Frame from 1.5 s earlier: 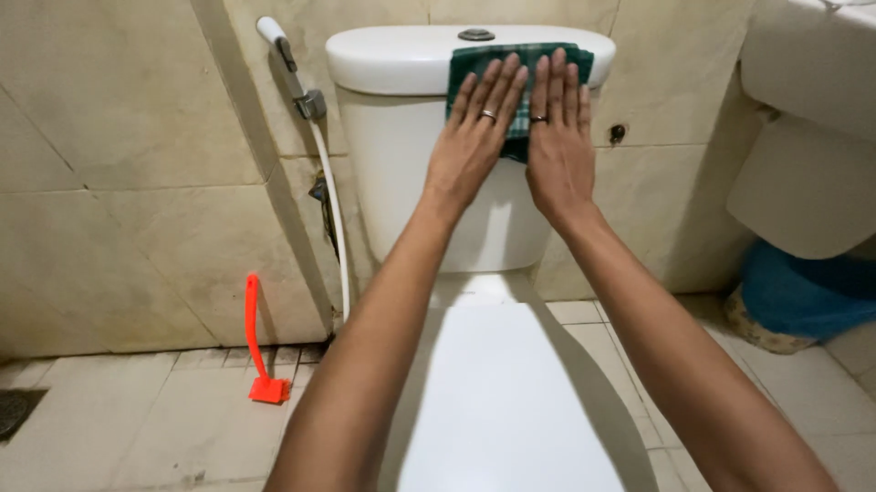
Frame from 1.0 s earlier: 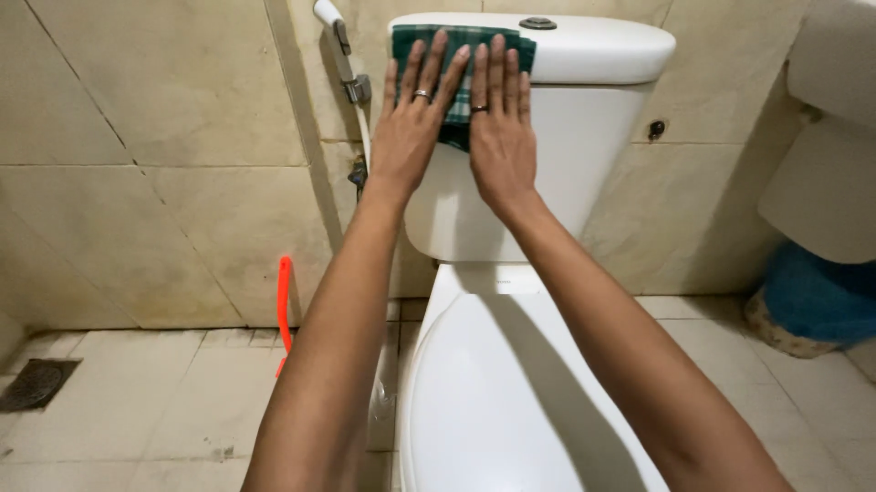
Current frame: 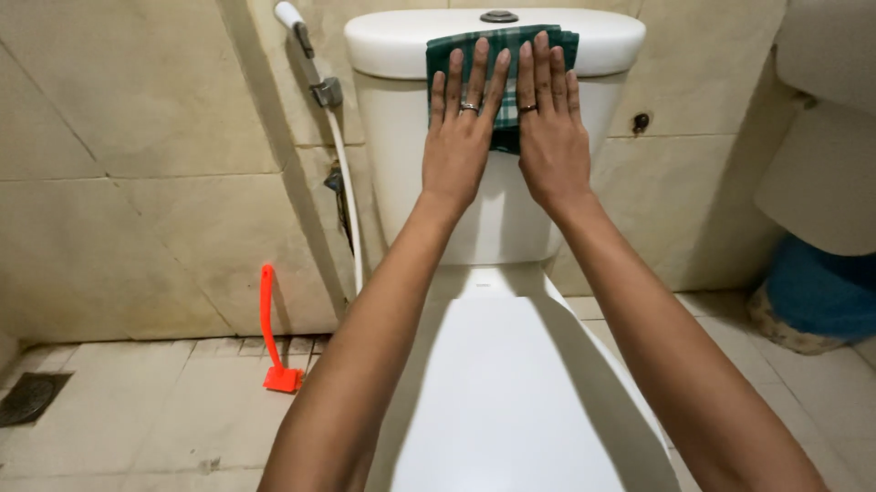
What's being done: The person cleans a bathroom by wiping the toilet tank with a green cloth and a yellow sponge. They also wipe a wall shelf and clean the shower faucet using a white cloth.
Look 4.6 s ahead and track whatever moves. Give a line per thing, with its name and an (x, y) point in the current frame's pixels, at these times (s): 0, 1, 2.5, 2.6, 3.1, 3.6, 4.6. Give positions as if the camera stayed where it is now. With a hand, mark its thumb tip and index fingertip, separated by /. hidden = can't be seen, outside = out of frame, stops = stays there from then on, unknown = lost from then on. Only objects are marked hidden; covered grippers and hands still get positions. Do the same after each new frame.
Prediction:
green plaid cloth: (502, 82) (481, 93) (449, 133) (450, 125) (448, 174) (461, 216) (485, 135)
left hand: (457, 120)/(505, 57) (436, 120)/(482, 66) (406, 163)/(444, 112) (403, 153)/(445, 99) (422, 206)/(445, 159) (425, 250)/(458, 203) (446, 169)/(483, 110)
right hand: (541, 112)/(526, 50) (512, 130)/(503, 64) (479, 163)/(466, 107) (484, 153)/(467, 94) (478, 196)/(464, 149) (482, 235)/(475, 194) (527, 159)/(506, 100)

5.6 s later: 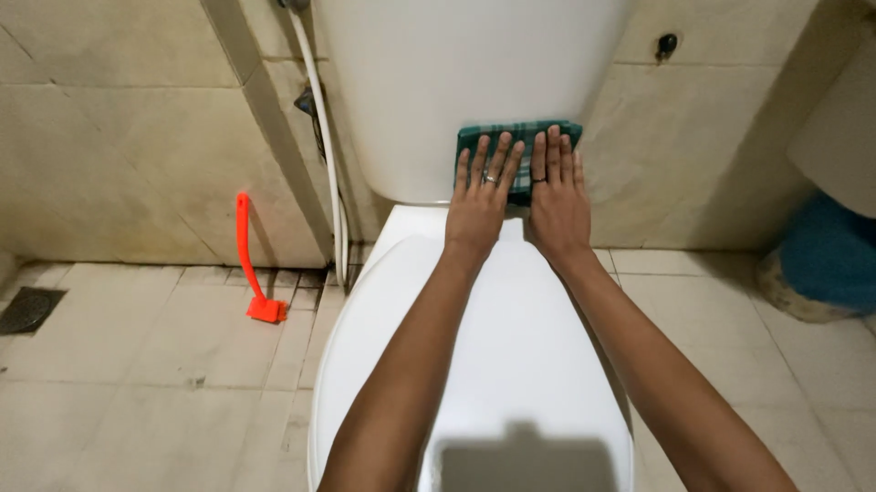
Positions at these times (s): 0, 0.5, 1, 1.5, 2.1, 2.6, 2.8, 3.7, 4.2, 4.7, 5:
green plaid cloth: (519, 160) (525, 134) (557, 34) (534, 147) (540, 153) (579, 42) (569, 68) (536, 161) (492, 66) outside outside
left hand: (483, 196)/(518, 142) (485, 175)/(518, 114) (484, 70)/(546, 2) (502, 173)/(533, 126) (503, 185)/(538, 131) (518, 83)/(579, 11) (514, 105)/(566, 42) (496, 196)/(537, 142) (451, 107)/(490, 44) outside outside
right hand: (538, 201)/(544, 133) (556, 156)/(550, 101) (604, 70)/outside (568, 176)/(565, 115) (565, 178)/(570, 121) (619, 95)/outside (607, 115)/(605, 29) (555, 209)/(564, 137) (537, 115)/(523, 33) outside outside

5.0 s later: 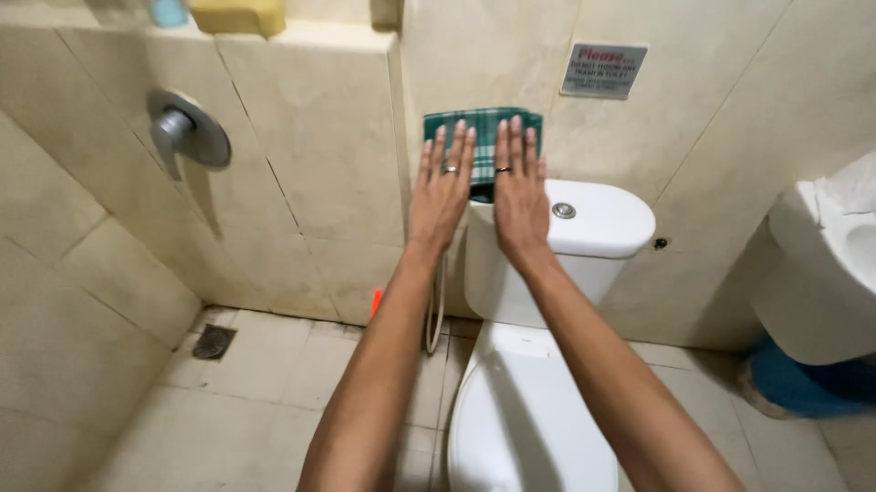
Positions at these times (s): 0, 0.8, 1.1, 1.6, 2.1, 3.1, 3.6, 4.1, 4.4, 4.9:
green plaid cloth: (483, 150) (346, 94) (351, 90) (344, 70) (357, 110) (311, 68) stops
yellow sponge: (237, 14) (237, 14) (237, 14) (237, 14) (237, 14) (237, 14) (183, 21) (184, 35) (204, 47) (232, 78)
left hand: (455, 179)/(468, 133) (337, 137)/(344, 82) (341, 132)/(348, 79) (331, 119)/(342, 65) (341, 139)/(352, 98) (318, 103)/(304, 62) (227, 94)/(211, 52) (228, 100)/(215, 61) (248, 104)/(235, 60) (267, 131)/(255, 84)
right hand: (507, 179)/(505, 127) (389, 128)/(371, 66) (386, 121)/(371, 65) (376, 97)/(361, 48) (381, 126)/(367, 87) (323, 76)/(340, 34) (241, 58)/(257, 17) (236, 77)/(249, 36) (240, 85)/(250, 39) (273, 115)/(273, 73)

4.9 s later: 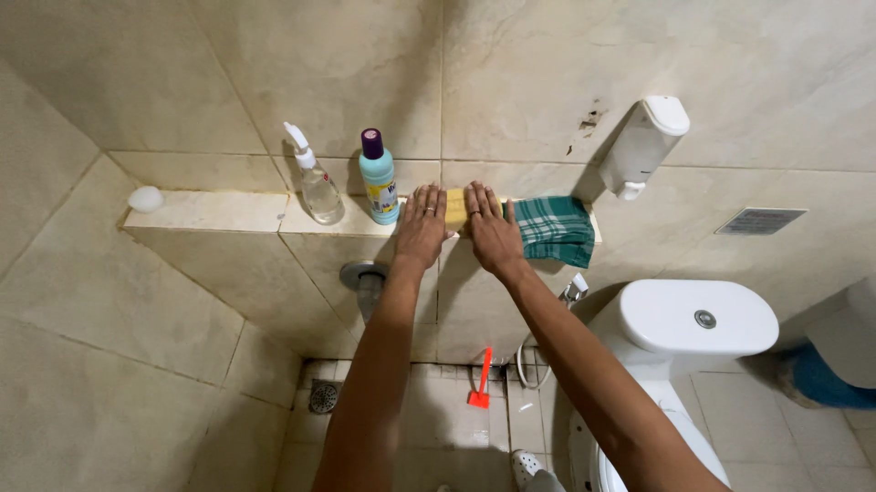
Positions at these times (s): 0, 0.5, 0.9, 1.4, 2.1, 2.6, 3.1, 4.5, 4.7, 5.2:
yellow sponge: (454, 209) (464, 206) (481, 194) (564, 199) (680, 239) (689, 263) (680, 306) (670, 294) stops
left hand: (453, 232)/(441, 187) (442, 225)/(450, 191) (449, 226)/(467, 183) (531, 224)/(546, 188) (640, 263)/(659, 226) (662, 287)/(683, 252) (663, 326)/(679, 301) (543, 259)/(549, 221) (483, 261)/(490, 217) (370, 208)/(370, 161)
right hand: (469, 225)/(470, 185) (485, 224)/(479, 188) (504, 220)/(498, 181) (585, 228)/(582, 186) (714, 274)/(711, 225) (724, 298)/(716, 252) (699, 331)/(702, 296) (619, 255)/(634, 215) (573, 255)/(584, 214) (446, 213)/(453, 169)

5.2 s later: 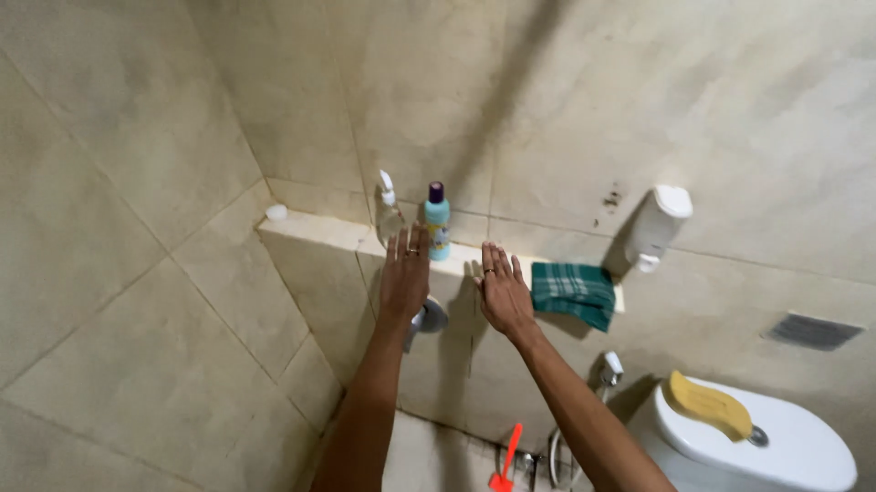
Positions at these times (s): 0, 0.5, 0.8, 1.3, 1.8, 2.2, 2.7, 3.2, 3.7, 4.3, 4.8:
light blue bottle with purple cap: (437, 223) (435, 217) (437, 218) (467, 231) (569, 249) (642, 273) (748, 316) (821, 370) (859, 406) (834, 432) (834, 434)
left hand: (416, 262)/(423, 226) (428, 228)/(430, 185) (434, 226)/(432, 188) (455, 237)/(463, 198) (564, 259)/(576, 219) (631, 279)/(649, 233) (730, 335)/(767, 278) (802, 374)/(845, 332) (843, 414)/outside (855, 441)/outside (862, 444)/outside
right hand: (477, 277)/(489, 242) (436, 240)/(452, 206) (433, 252)/(453, 213) (464, 248)/(478, 230) (554, 276)/(577, 243) (633, 292)/(647, 266) (741, 337)/(769, 304) (818, 384)/(849, 363) (856, 415)/outside (828, 433)/(848, 422) (836, 426)/(850, 417)

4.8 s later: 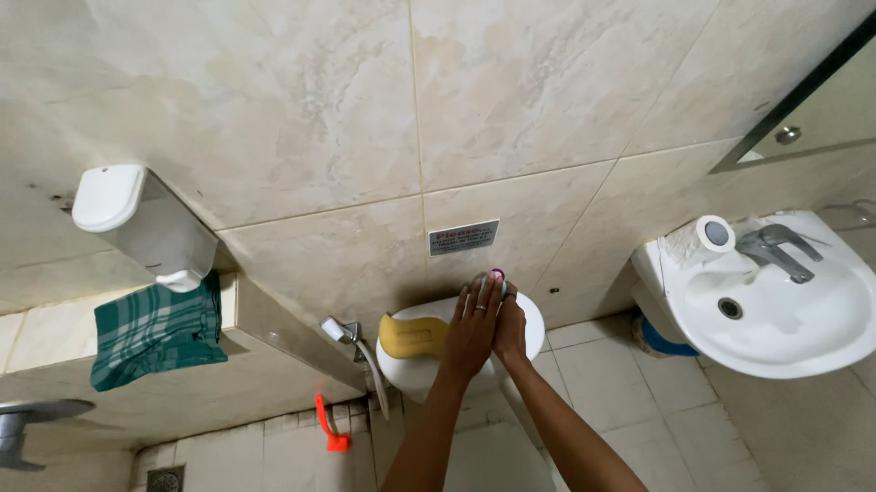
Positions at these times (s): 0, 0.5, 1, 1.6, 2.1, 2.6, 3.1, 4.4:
light blue bottle with purple cap: (501, 295) (496, 293) (484, 258) (484, 258) (484, 258) (484, 258) hidden hidden
left hand: (492, 315)/(497, 279) (481, 317)/(481, 281) (426, 295)/(410, 253) (301, 285)/(271, 241) (159, 321)/(104, 279) outside outside outside
right hand: (488, 297)/(502, 281) (487, 311)/(515, 272) (425, 296)/(464, 250) (300, 284)/(330, 224) (170, 319)/(185, 245) (24, 356)/(23, 279) outside outside

